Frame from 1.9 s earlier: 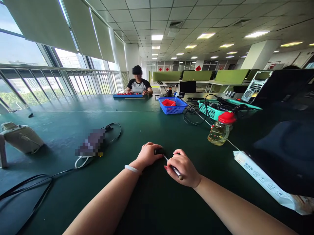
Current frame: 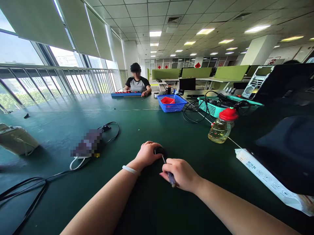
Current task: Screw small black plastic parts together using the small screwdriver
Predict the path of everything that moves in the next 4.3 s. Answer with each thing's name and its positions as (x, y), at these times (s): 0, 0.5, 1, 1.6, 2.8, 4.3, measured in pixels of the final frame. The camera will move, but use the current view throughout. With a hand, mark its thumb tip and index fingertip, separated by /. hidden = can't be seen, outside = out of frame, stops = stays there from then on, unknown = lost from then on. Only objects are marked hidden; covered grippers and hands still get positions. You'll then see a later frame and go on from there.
small silver screwdriver: (169, 172) (179, 154) (172, 169) (172, 167) (179, 153) (173, 166)
right hand: (163, 171)/(168, 176) (173, 149)/(177, 158) (166, 167)/(170, 172) (165, 165)/(170, 169) (176, 147)/(174, 157) (169, 165)/(168, 169)

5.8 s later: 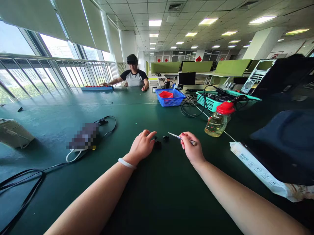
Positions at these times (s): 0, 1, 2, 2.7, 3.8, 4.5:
small silver screwdriver: (183, 138) (180, 143) (181, 143) (179, 145) (177, 146) (177, 147)
black plastic housing: (154, 138) (157, 145) (153, 147) (61, 189) (61, 185) (63, 175)
small black plastic insert: (166, 138) (163, 145) hidden hidden hidden hidden
rounded black plastic cap: (158, 146) hidden hidden (74, 174) stops
left hand: (154, 140)/(156, 134) (161, 148)/(162, 138) (156, 148)/(155, 145) (77, 159)/(80, 155) (67, 166)/(62, 166) (74, 170)/(76, 160)
right hand: (180, 133)/(179, 139) (179, 135)/(178, 144) (181, 135)/(179, 144) (177, 137)/(176, 146) (176, 138)/(175, 147) (174, 140)/(174, 148)

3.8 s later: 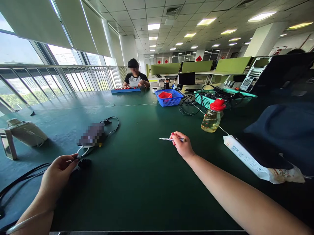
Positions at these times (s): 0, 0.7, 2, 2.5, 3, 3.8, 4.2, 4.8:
black plastic housing: (75, 174) (75, 166) (74, 172) (69, 171) (63, 171) hidden hidden (155, 140)
left hand: (79, 159)/(75, 158) (84, 162)/(85, 155) (86, 163)/(78, 154) unknown

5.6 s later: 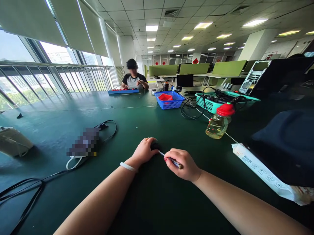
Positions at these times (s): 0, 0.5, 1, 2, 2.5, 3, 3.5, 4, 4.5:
small silver screwdriver: (171, 160) (169, 161) (165, 165) (173, 153) (173, 155) (172, 157) (177, 151) (180, 147) (179, 146)
black plastic housing: (155, 146) (155, 146) (155, 146) (154, 146) (155, 146) (155, 146) (156, 147) (158, 150) (158, 153)
left hand: (157, 151)/(157, 142) (158, 151)/(156, 144) (158, 150)/(156, 144) (159, 151)/(156, 144) (160, 152)/(156, 144) (160, 152)/(157, 145) (160, 153)/(158, 145) (163, 160)/(163, 149) (163, 162)/(164, 152)
right hand: (167, 158)/(165, 162) (164, 160)/(164, 163) (162, 166)/(164, 168) (169, 151)/(168, 155) (169, 154)/(168, 158) (170, 156)/(168, 160) (173, 148)/(171, 153) (179, 136)/(179, 146) (178, 137)/(178, 145)

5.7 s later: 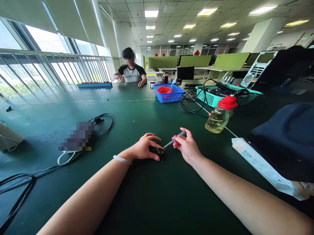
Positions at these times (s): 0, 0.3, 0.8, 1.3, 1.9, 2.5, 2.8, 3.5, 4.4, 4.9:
small silver screwdriver: (175, 140) (175, 140) (176, 140) (177, 139) (174, 136) (172, 141) (169, 146) (164, 154) (170, 141) (175, 141)
black plastic housing: (156, 151) (156, 151) (157, 151) (156, 147) (153, 142) (151, 139) (151, 139) (151, 139) (152, 141) (155, 146)
left hand: (159, 161)/(163, 150) (159, 161)/(164, 150) (160, 161)/(163, 150) (161, 156)/(162, 146) (157, 147)/(157, 139) (155, 143)/(153, 137) (155, 143)/(153, 137) (155, 143)/(154, 137) (157, 146)/(155, 139) (161, 156)/(158, 145)
right hand: (174, 136)/(180, 129) (175, 136)/(181, 128) (176, 135)/(182, 128) (177, 133)/(185, 128) (175, 134)/(182, 127) (168, 139)/(169, 141) (165, 146)/(164, 149) (161, 154)/(158, 156) (167, 143)/(165, 142) (172, 135)/(171, 140)

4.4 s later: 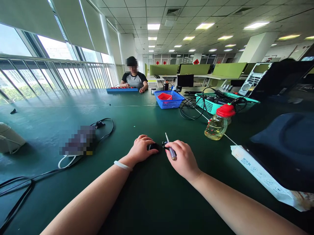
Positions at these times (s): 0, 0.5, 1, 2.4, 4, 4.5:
small silver screwdriver: (170, 148) (175, 147) (176, 147) (169, 154) (178, 148) hidden
left hand: (158, 152)/(156, 144) (161, 162)/(158, 150) (159, 160)/(158, 150) (160, 158)/(158, 148) (161, 153)/(161, 146) (153, 149)/(152, 142)
right hand: (167, 149)/(165, 148) (173, 141)/(171, 146) (174, 143)/(172, 149) (165, 152)/(164, 157) (176, 144)/(173, 147) unknown

